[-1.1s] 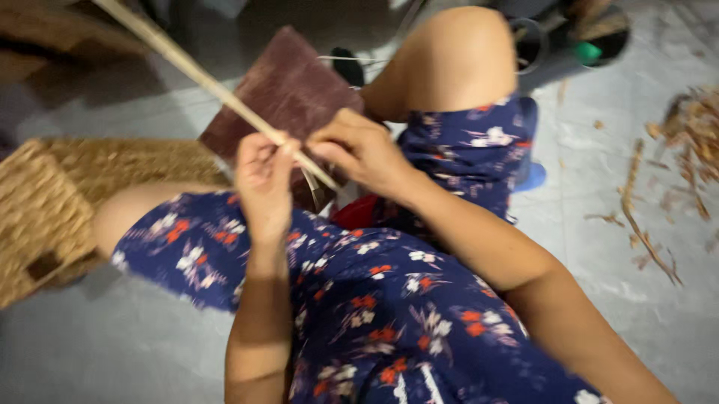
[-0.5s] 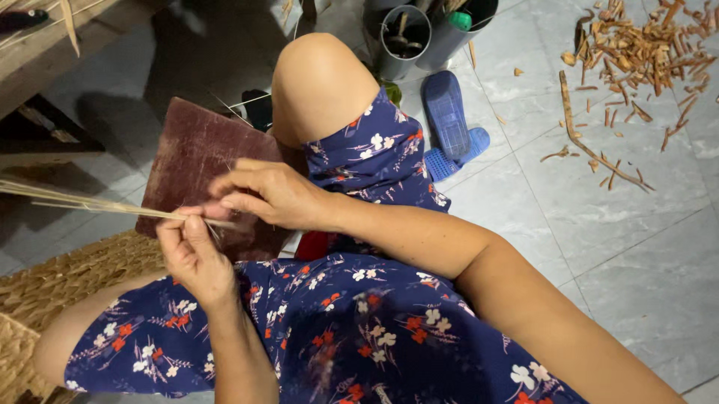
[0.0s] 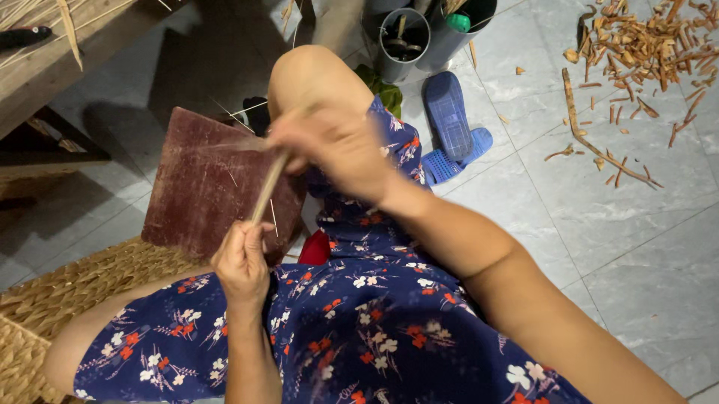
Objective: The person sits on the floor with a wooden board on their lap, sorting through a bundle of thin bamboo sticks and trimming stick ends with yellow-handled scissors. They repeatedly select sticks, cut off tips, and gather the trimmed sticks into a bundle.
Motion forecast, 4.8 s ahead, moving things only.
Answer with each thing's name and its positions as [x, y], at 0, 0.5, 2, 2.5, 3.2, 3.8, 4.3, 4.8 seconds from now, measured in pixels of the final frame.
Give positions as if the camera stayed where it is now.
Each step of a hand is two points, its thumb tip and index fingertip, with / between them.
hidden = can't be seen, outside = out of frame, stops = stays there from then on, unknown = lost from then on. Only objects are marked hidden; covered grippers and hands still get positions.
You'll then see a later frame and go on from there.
thin bundle of bamboo sticks: [273, 177] outside hidden hidden hidden hidden hidden hidden
left hand: [255, 225]/[265, 226] [239, 223]/[239, 214] [267, 221]/[266, 216] [277, 231]/[275, 227] [284, 233]/[283, 230] [288, 234]/[288, 233] [287, 229]/[288, 221] [286, 223]/[288, 218]
right hand: [295, 135]/[282, 142] outside [388, 82]/[389, 88] [263, 123]/[269, 129] [347, 54]/[352, 49] [378, 77]/[386, 81] [417, 13]/[411, 19] [410, 108]/[411, 123]

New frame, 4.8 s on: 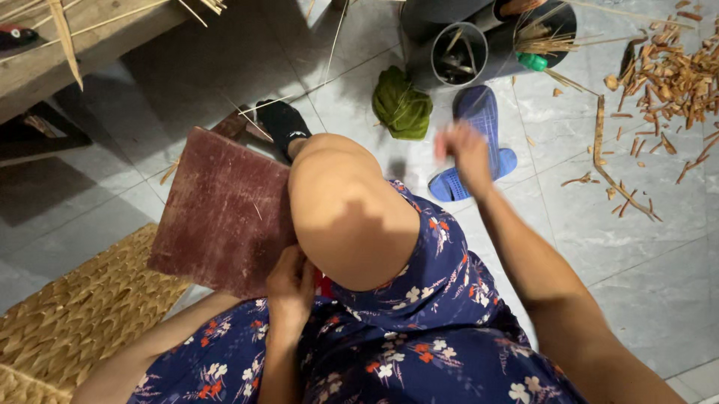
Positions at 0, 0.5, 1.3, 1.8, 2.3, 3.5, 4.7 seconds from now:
thick bundle of pale bamboo sticks: [212, 4] [212, 4] [212, 4] outside outside outside outside
left hand: [309, 255]/[310, 248] [316, 254]/[315, 246] [292, 276]/[293, 261] [157, 249]/[155, 240] [154, 267]/[151, 256] [1, 163]/[29, 131] [100, 205]/[128, 175]
right hand: [446, 130]/[443, 144] [465, 114]/[462, 109] [412, 38]/[400, 24] outside outside [160, 111]/[163, 91] [21, 200]/outside

